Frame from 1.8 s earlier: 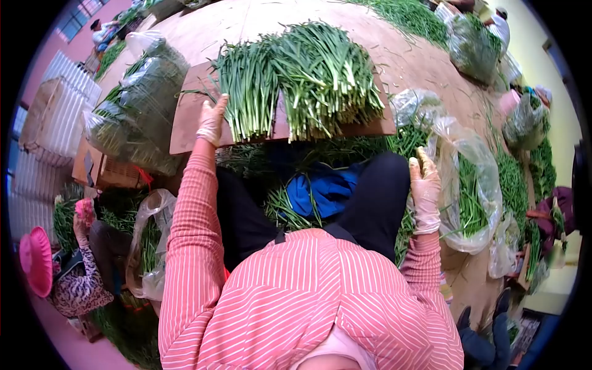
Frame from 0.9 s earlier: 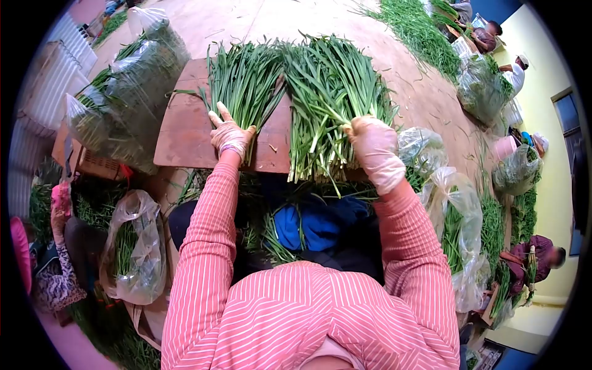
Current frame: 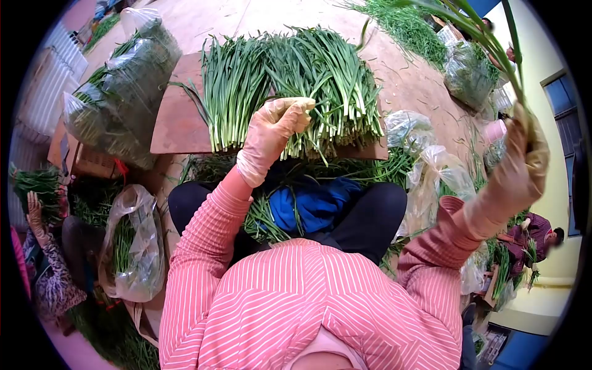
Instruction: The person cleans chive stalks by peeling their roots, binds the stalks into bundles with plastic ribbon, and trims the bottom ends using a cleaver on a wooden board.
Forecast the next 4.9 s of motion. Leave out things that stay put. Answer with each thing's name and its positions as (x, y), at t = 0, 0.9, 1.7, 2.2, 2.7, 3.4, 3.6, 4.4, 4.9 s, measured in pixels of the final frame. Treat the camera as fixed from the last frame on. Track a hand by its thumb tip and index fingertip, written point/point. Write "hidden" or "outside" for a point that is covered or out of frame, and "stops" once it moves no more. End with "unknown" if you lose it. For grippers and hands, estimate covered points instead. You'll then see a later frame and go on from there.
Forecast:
green chive stalk: (495, 51) (247, 151) (230, 147) (237, 151) (202, 92) hidden hidden hidden hidden
green chive stalk: hidden hidden hidden hidden hidden hidden (301, 98) (286, 158) (269, 158)
left hand: (301, 105)/(311, 104) (262, 148)/(259, 148) (241, 141)/(247, 137) (249, 138)/(243, 134) (211, 87)/(202, 76) (287, 101)/(273, 111) (303, 120)/(295, 132) (292, 173)/(291, 168) (279, 165)/(284, 157)
right hand: (510, 115)/(515, 110) (269, 189)/(275, 192) (269, 178)/(266, 177) (269, 191)/(264, 201) (270, 198)/(268, 198) (287, 168)/(284, 164) (298, 164)/(293, 161) (287, 204)/(296, 204) (278, 212)/(291, 212)

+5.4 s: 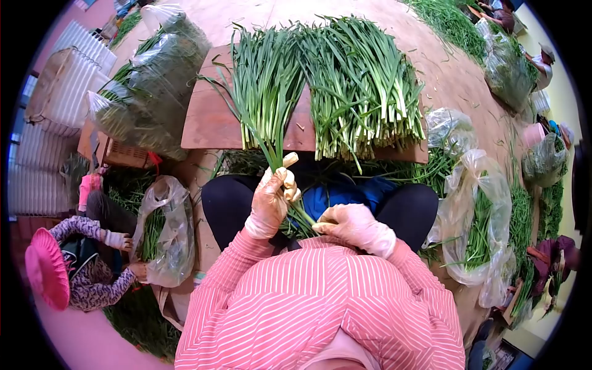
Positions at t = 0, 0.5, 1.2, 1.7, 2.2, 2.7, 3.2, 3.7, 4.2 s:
green chive stalk: (277, 162) (293, 153) (226, 98) (254, 87) hidden hidden hidden hidden hidden
small bunch of chive stalks: hidden hidden hidden hidden (395, 81) (333, 117) (311, 133) (274, 125) (277, 126)
left hand: (281, 169)/(295, 156) (294, 179)/(310, 171) (230, 101)/(243, 94) (256, 96)/(243, 88) (262, 87)/(250, 73) (343, 133)/(355, 133) (312, 141)/(331, 137) (285, 125)/(304, 119) (293, 127)/(310, 118)
right hand: (316, 225)/(325, 224) (338, 91)/(341, 77) (412, 133)/(410, 119) (411, 146)/(411, 132) (401, 108)/(409, 118) (348, 175)/(356, 180) (339, 181)/(332, 192) (346, 117)/(360, 113) (392, 108)/(411, 128)

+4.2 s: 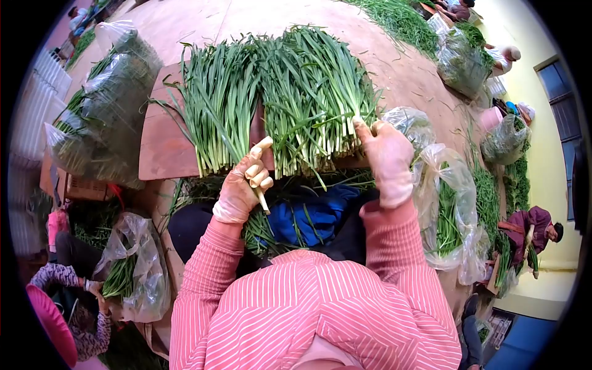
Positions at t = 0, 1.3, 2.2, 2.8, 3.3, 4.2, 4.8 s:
small bunch of chive stalks: (236, 153) (255, 156) (178, 119) hidden hidden hidden hidden
left hand: (252, 152)/(269, 140) (272, 169)/(281, 161) (189, 118)/(167, 119) (189, 108)/(182, 105) (189, 103)/(172, 111) (250, 82)/(237, 74) (275, 113)/(277, 111)
right hand: (352, 122)/(372, 139) (267, 202)/(271, 215) (232, 147)/(251, 130) (221, 170)/(233, 138) (301, 236)/(304, 234) (320, 236)/(320, 232) (376, 174)/(373, 167)

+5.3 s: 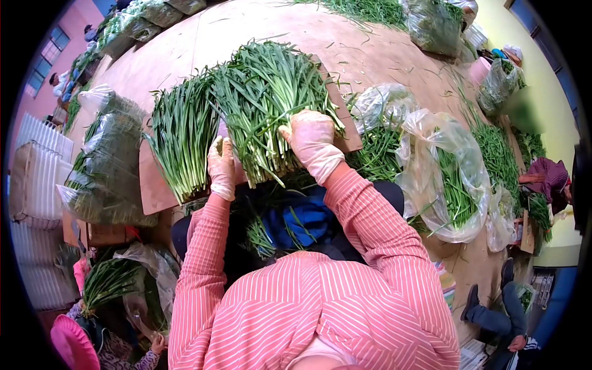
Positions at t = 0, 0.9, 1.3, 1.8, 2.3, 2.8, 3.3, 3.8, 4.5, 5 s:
small bunch of chive stalks: (278, 106) (222, 171) (221, 171) (196, 163) (195, 163) (206, 164) (209, 164) (204, 176) (214, 169) (227, 179)
left hand: (225, 140)/(223, 136) (224, 166)/(247, 154) (210, 164)/(225, 150) (211, 164)/(223, 152) (213, 165)/(229, 153) (215, 171)/(241, 156) (224, 169)/(245, 159) (218, 188)/(236, 173) (232, 181)/(254, 166) (238, 183)/(257, 171)
right hand: (280, 128)/(300, 127) (266, 170)/(284, 175) (269, 210)/(277, 218) (281, 125)/(299, 125) (269, 137)/(292, 140) (247, 186)/(271, 188) (265, 168)/(281, 173) (267, 210)/(281, 209) (264, 191)/(279, 193) (266, 202)/(274, 211)

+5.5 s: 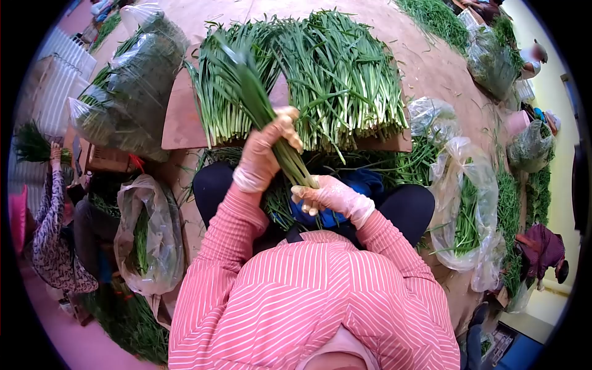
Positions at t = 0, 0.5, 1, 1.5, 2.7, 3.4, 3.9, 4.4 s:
small bunch of chive stalks: (264, 116) (253, 78) (269, 117) (178, 81) hidden hidden hidden hidden
left hand: (286, 118)/(294, 113) (273, 92)/(278, 89) (277, 122)/(280, 118) (195, 89)/(194, 83) (313, 85)/(287, 74) (339, 92)/(313, 77) (343, 92)/(318, 77) (254, 68)/(237, 55)
right hand: (295, 183)/(296, 196) (310, 175)/(318, 173) (284, 167)/(284, 177) (287, 185)/(292, 176) (355, 224)/(356, 220) (351, 222)/(354, 219) (352, 224)/(354, 222) (370, 221)/(365, 219)

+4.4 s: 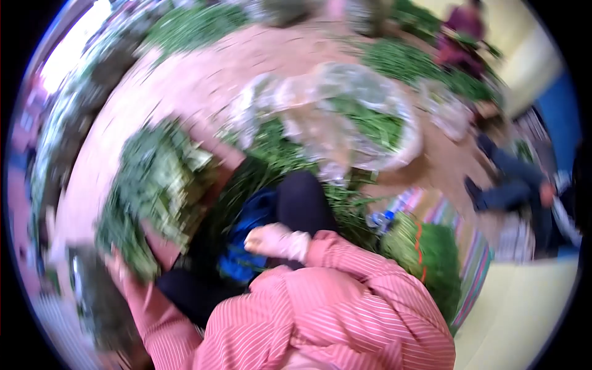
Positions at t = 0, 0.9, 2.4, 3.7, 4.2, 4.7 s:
small bunch of chive stalks: hidden (156, 207) (208, 201) (117, 280) (143, 254) (174, 265)
left hand: (114, 243)/(107, 241) (156, 261)/(163, 259) (206, 236)/(213, 227) (131, 279)/(135, 264) (159, 261)/(168, 249) (184, 281)/(202, 265)
right hand: (248, 246)/(251, 245) (165, 227)/(179, 222) (220, 245)/(223, 249) (202, 234)/(202, 229) (171, 233)/(186, 228) (208, 294)/(217, 289)

